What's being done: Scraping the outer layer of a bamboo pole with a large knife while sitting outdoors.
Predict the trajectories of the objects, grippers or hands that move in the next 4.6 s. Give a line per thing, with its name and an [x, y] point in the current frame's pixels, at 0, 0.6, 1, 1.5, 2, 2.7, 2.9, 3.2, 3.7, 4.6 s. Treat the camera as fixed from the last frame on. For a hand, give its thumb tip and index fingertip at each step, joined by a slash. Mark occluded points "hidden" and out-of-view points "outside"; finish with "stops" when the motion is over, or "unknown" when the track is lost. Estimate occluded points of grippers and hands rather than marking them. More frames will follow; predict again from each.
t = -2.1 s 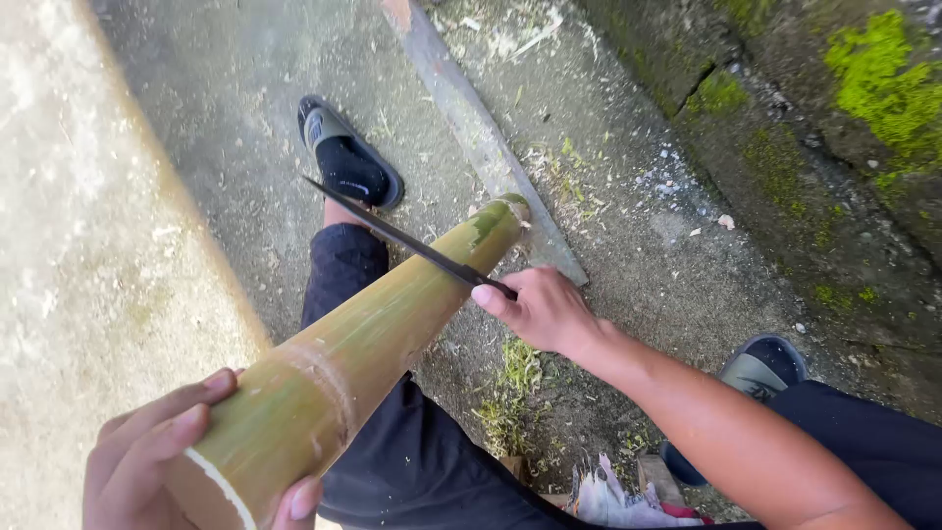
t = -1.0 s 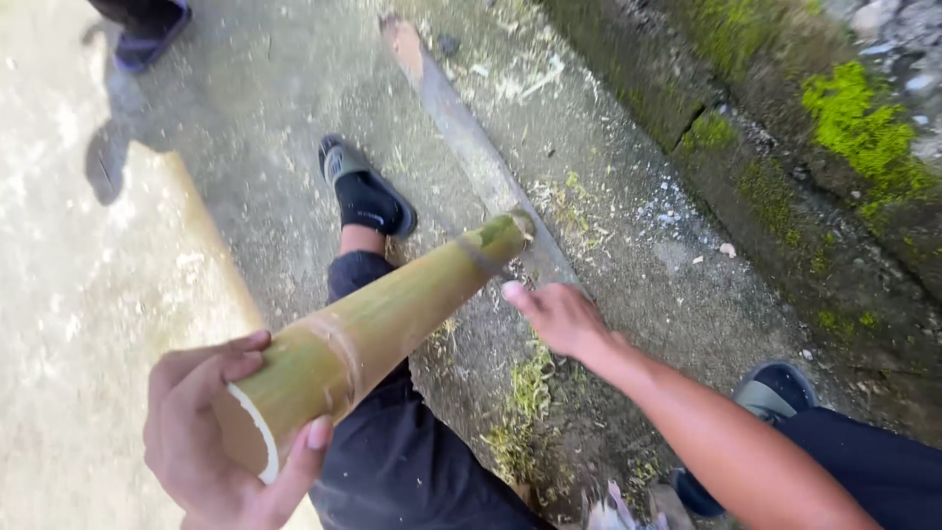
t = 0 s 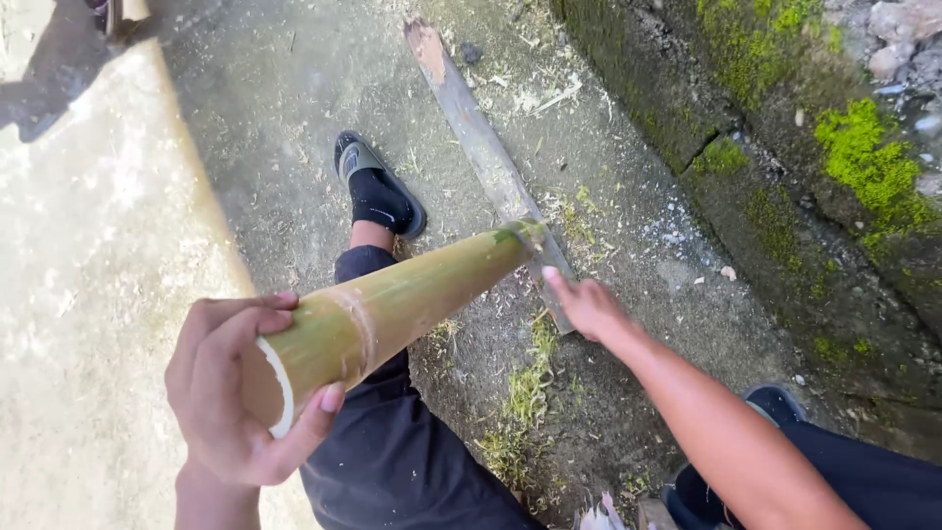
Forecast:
bamboo pole section: [397, 306] [385, 319] [389, 325] [393, 332] [392, 327] [384, 342] [399, 342] [401, 341] [352, 291] [299, 168]
large knife with black handle: [533, 250] [472, 252] [456, 258] [503, 255] [529, 250] [525, 248] [461, 263] [521, 235] [525, 187] [516, 177]
left hand: [337, 375]/[274, 314] [321, 404]/[258, 351] [324, 421]/[261, 367] [322, 432]/[268, 380] [327, 419]/[274, 365] [323, 449]/[277, 393] [341, 455]/[290, 402] [345, 448]/[303, 391] [292, 279]/[222, 242] [268, 154]/[210, 78]
right hand: [552, 271]/[572, 318] [511, 286]/[551, 319] [502, 296]/[542, 327] [536, 290]/[570, 326] [555, 279]/[575, 325] [554, 280]/[584, 317] [512, 307]/[550, 333] [548, 261]/[581, 303] [538, 203]/[548, 266] [502, 228]/[504, 228]

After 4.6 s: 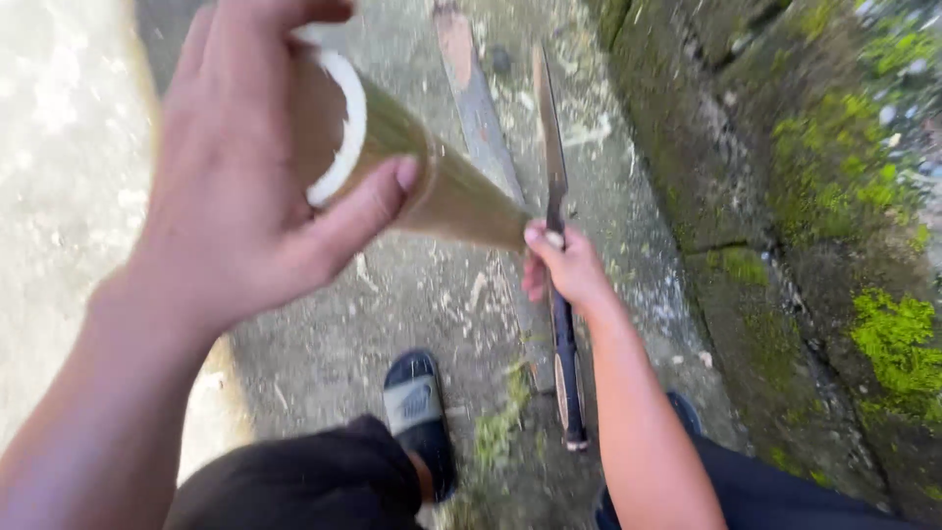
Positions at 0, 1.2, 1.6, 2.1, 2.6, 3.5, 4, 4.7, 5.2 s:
bamboo pole section: [419, 177] [429, 200] [423, 210] [421, 208] [420, 217] [455, 221] [449, 235] [437, 227] [436, 237]
large knife with black handle: [556, 184] [519, 221] [537, 234] [543, 221] [507, 214] [547, 227] [520, 221] [524, 230] [548, 250]
left hand: [391, 154]/[326, 27] [329, 118]/[265, 119] [328, 137]/[266, 126] [326, 152]/[269, 128] [337, 163]/[286, 150] [381, 180]/[329, 146] [373, 199]/[326, 180] [353, 184]/[302, 162] [357, 209]/[306, 180]
right hand: [531, 235]/[530, 234] [527, 268]/[524, 272] [543, 278]/[542, 278] [547, 268]/[542, 292] [519, 270]/[526, 279] [553, 282]/[549, 298] [528, 276]/[528, 287] [532, 285]/[536, 293] [551, 305]/[547, 319]

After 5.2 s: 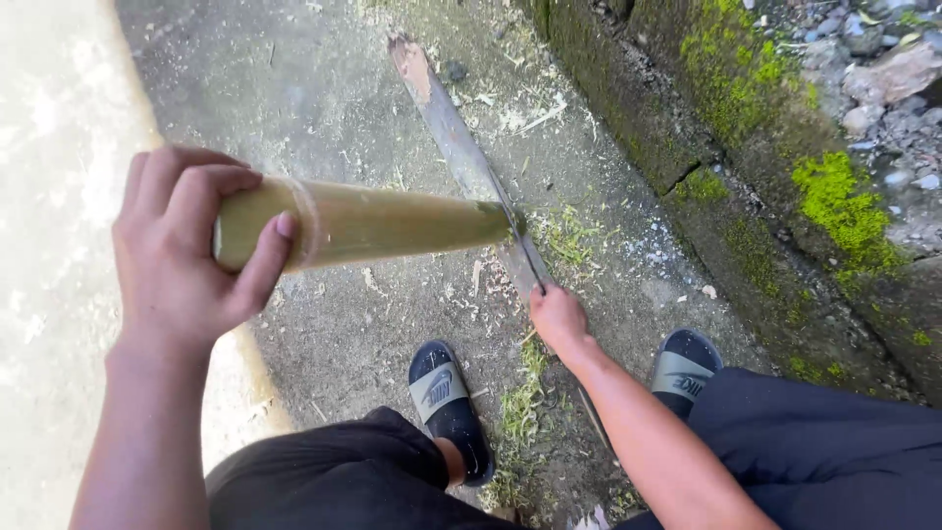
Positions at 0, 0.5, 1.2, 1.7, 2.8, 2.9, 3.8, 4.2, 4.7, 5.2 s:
bamboo pole section: [358, 224] [367, 225] [363, 230] [366, 226] [360, 211] [359, 210] [356, 224] [362, 223] [363, 229] [379, 235]
large knife with black handle: [523, 244] [496, 231] [510, 236] [476, 230] [489, 223] [492, 221] [496, 231] [503, 234] [527, 236] [492, 229]
left hand: [288, 210]/[246, 195] [292, 218]/[255, 200] [284, 232]/[249, 207] [290, 230]/[257, 196] [262, 210]/[230, 195] [258, 208]/[223, 192] [278, 223]/[243, 200] [279, 221]/[244, 198] [286, 241]/[258, 207] [310, 254]/[285, 218]
right hand: [535, 294]/[536, 308] [508, 271]/[513, 275] [524, 280]/[528, 281] [496, 274]/[504, 279] [506, 269]/[514, 272] [512, 271]/[521, 271] [514, 279]/[521, 285] [519, 284]/[524, 289] [537, 280]/[540, 285] [513, 274]/[515, 270]

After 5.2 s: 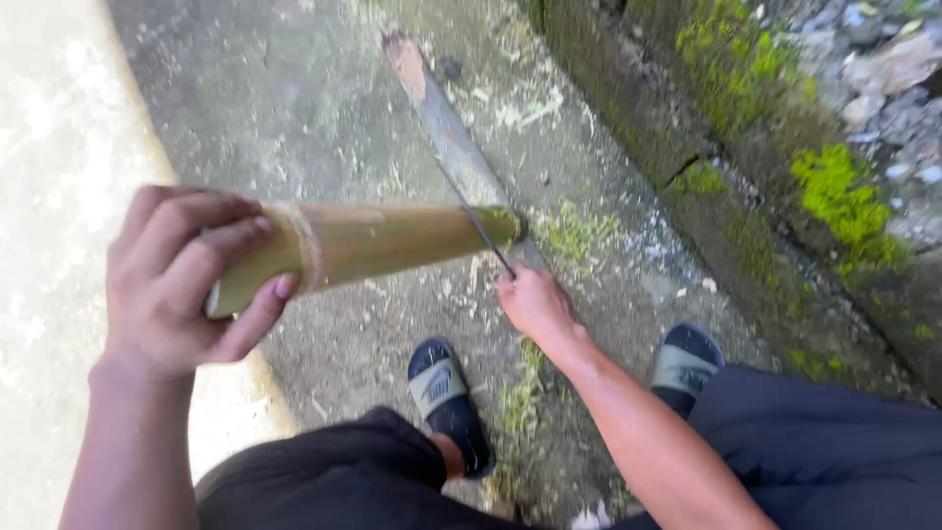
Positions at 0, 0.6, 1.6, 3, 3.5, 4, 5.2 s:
bamboo pole section: [361, 243] [353, 245] [366, 273] [525, 404] [523, 404] [519, 404] [336, 218]
large knife with black handle: [484, 233] [528, 232] [540, 242] [548, 238] [547, 241] [546, 244] [503, 227]
left hand: [289, 263]/[261, 227] [283, 264]/[256, 223] [334, 329]/[273, 255] outside/[546, 512] outside/[547, 507] outside/[546, 508] [253, 212]/[185, 161]
right hand: [505, 278]/[508, 274] [542, 283]/[545, 288] [548, 284]/[556, 281] [530, 260]/[518, 273] [530, 261]/[517, 275] [529, 264]/[515, 279] [511, 272]/[517, 284]

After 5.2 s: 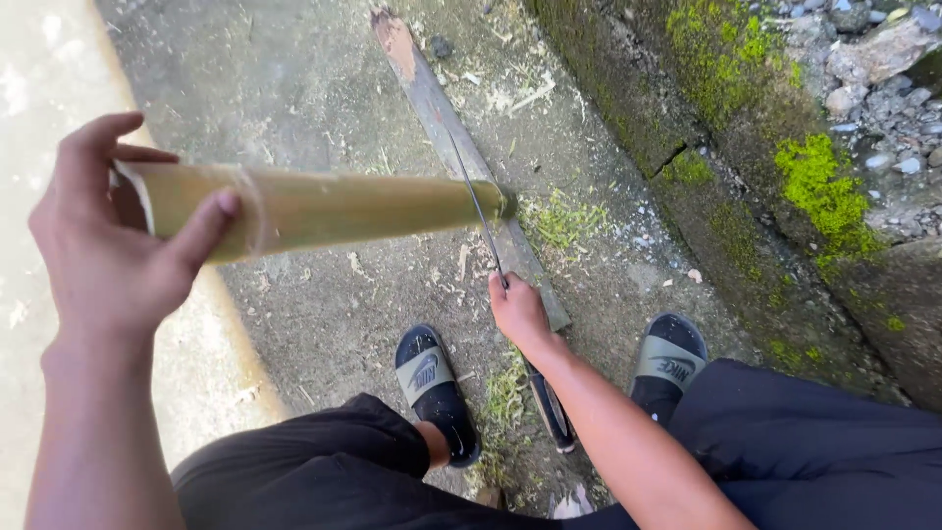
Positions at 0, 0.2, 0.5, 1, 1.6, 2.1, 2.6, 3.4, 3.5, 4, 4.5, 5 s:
bamboo pole section: [316, 211] [339, 229] [357, 213] [341, 213] [336, 212] [334, 221] [325, 200] [320, 210] [325, 205] [324, 212] [320, 213] [337, 210]
large knife with black handle: [484, 228] [472, 229] [433, 220] [469, 239] [471, 241] [486, 250] [453, 227] [488, 261] [492, 249] [470, 246] [493, 249] [450, 231]
left hand: [233, 202]/[164, 150] [276, 239]/[215, 188] [296, 229]/[240, 178] [272, 214]/[212, 161] [280, 214]/[217, 169] [266, 217]/[206, 172] [257, 208]/[203, 162] [243, 193]/[183, 144] [239, 188]/[183, 147] [244, 206]/[189, 160] [255, 204]/[191, 163] [277, 225]/[222, 182]
right hand: [492, 272]/[499, 284] [481, 270]/[496, 291] [470, 272]/[478, 289] [484, 281]/[497, 296] [482, 280]/[488, 296] [502, 289]/[508, 309] [472, 277]/[483, 292] [493, 297]/[494, 309] [502, 291]/[509, 303] [485, 283]/[496, 295] [505, 289]/[508, 307] [470, 275]/[479, 288]

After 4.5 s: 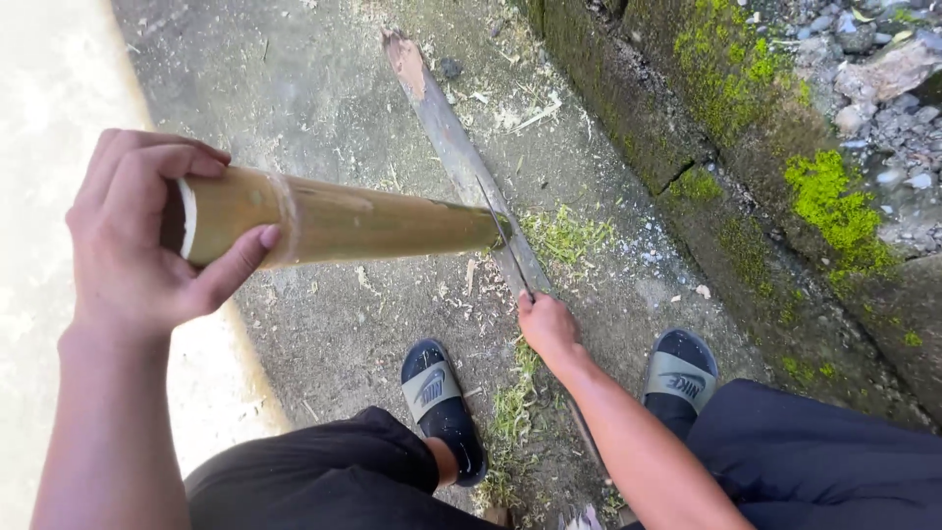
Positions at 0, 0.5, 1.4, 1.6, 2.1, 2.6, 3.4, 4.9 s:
bamboo pole section: [336, 222] [353, 221] [369, 243] [370, 251] [371, 236] [375, 249] [383, 250] [373, 259]
large knife with black handle: [509, 250] [466, 232] [487, 247] [499, 250] [483, 238] [459, 237] [479, 237] [505, 257]
left hand: [269, 214]/[203, 173] [292, 236]/[235, 193] [304, 248]/[250, 204] [302, 258]/[251, 215] [305, 252]/[254, 210] [311, 266]/[260, 220] [329, 273]/[277, 229] [316, 270]/[266, 226]
right hand: [521, 292]/[523, 309] [486, 278]/[494, 291] [502, 285]/[507, 293] [520, 303]/[523, 326] [506, 276]/[512, 286] [486, 281]/[491, 296] [502, 278]/[504, 287] [521, 288]/[523, 300]

